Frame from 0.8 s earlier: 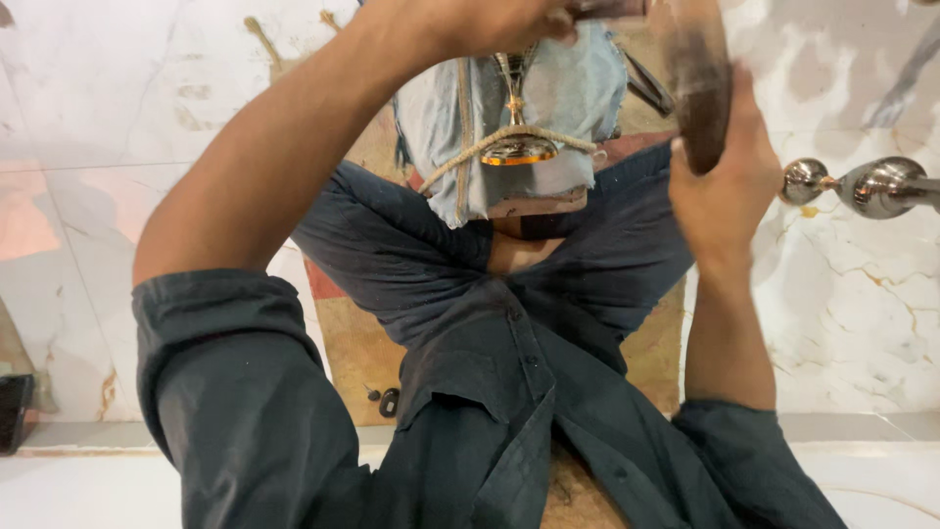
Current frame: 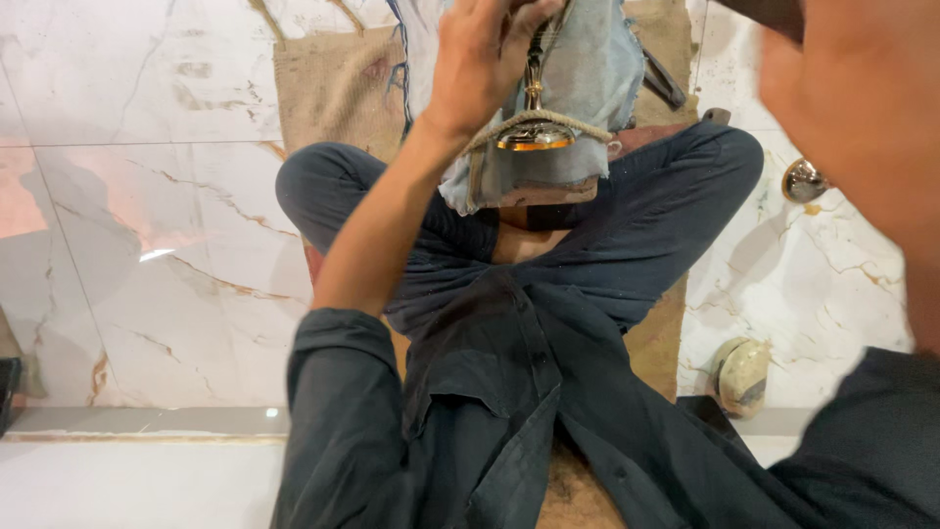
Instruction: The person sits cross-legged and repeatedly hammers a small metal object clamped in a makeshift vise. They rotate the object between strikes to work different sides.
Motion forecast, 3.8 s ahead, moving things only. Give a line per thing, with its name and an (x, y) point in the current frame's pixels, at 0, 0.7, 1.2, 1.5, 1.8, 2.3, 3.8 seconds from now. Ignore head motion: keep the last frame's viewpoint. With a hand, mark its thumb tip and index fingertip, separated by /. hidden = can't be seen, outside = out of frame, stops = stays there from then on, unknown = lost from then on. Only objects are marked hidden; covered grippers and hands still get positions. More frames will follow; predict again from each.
dark wooden mallet stick: (767, 12) (697, 23) (774, 37) (764, 88) (703, 42) (877, 38) (818, 74)
metal engraving chisel: hidden hidden hidden hidden (548, 3) outside (610, 7)
right hand: (780, 88)/(781, 33) (732, 76)/outside (748, 96)/(817, 17) (690, 138)/(799, 69) (746, 109)/(804, 22) (779, 82)/(827, 10) (726, 133)/(793, 53)

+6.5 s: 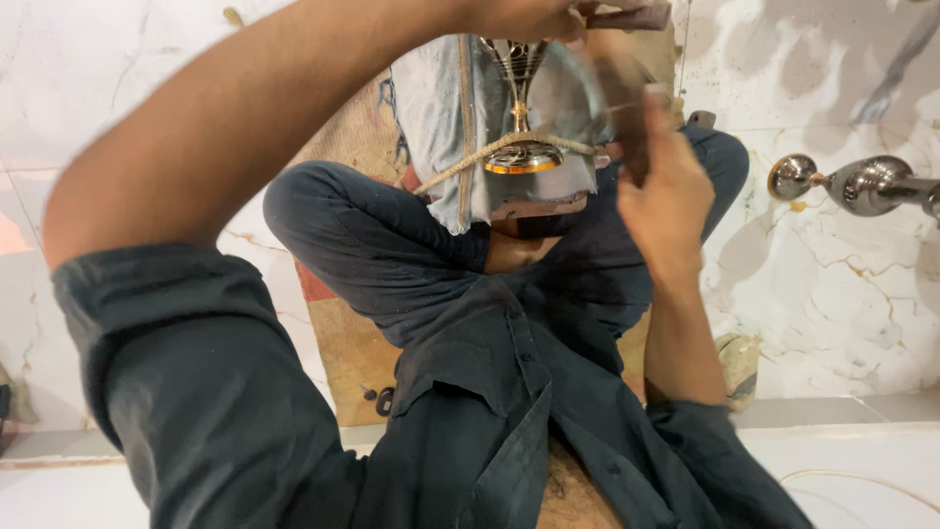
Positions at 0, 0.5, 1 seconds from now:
dark wooden mallet stick: (623, 100) (779, 82) (807, 27)
right hand: (618, 165)/(669, 83) (721, 145)/(806, 66) (789, 86)/outside

